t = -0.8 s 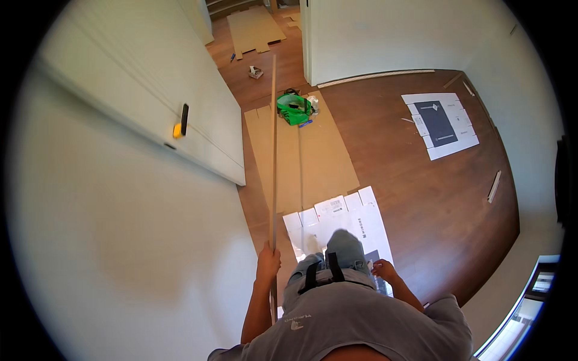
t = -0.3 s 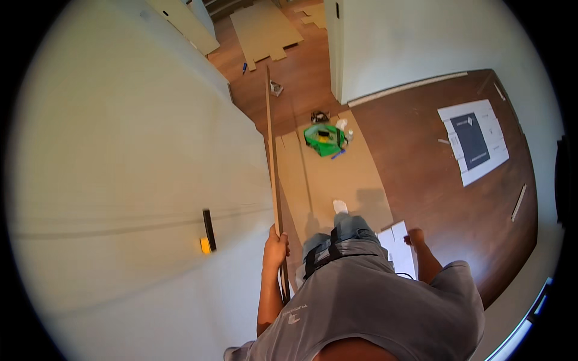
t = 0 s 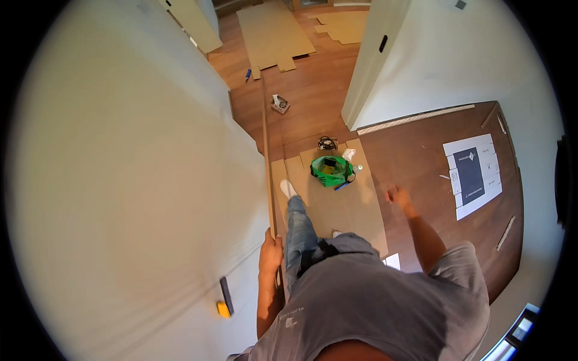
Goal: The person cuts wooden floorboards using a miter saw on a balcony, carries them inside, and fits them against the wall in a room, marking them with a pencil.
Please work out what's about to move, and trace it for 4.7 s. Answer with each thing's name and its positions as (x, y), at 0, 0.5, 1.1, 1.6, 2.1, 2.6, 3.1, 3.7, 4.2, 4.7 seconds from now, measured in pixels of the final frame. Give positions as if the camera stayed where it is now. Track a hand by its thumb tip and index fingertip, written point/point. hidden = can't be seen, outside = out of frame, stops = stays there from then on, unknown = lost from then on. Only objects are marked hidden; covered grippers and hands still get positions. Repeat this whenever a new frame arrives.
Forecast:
long narrow wooden board: (268, 180) (241, 105) (250, 47) (257, 14) outside outside outside outside outside outside
left hand: (278, 235)/(273, 228) (244, 143)/(243, 144) (244, 58)/(246, 63) (248, 20)/(250, 24) outside/(262, 3) outside outside outside outside outside
right hand: (388, 188)/(388, 192) (346, 169)/(347, 172) (334, 78)/(334, 81) (329, 55)/(330, 59) (319, 29)/(321, 33) (336, 23)/(334, 25) (332, 30)/(330, 31) (330, 2)/(328, 4) (356, 11)/(354, 12) (386, 6)/(384, 7)

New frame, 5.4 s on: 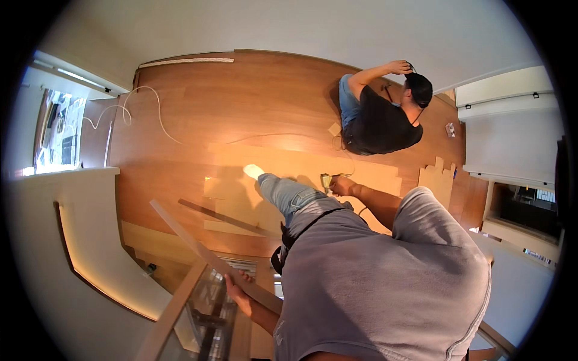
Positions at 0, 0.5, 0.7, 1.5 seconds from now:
long narrow wooden board: (208, 256) (152, 220) (135, 208) (76, 164)
left hand: (223, 276)/(234, 271) (164, 237)/(174, 234) (147, 221)/(154, 219) (77, 178)/(83, 177)
right hand: (330, 188)/(331, 188) (257, 119)/(257, 121) (238, 115)/(238, 118) (145, 111)/(146, 114)

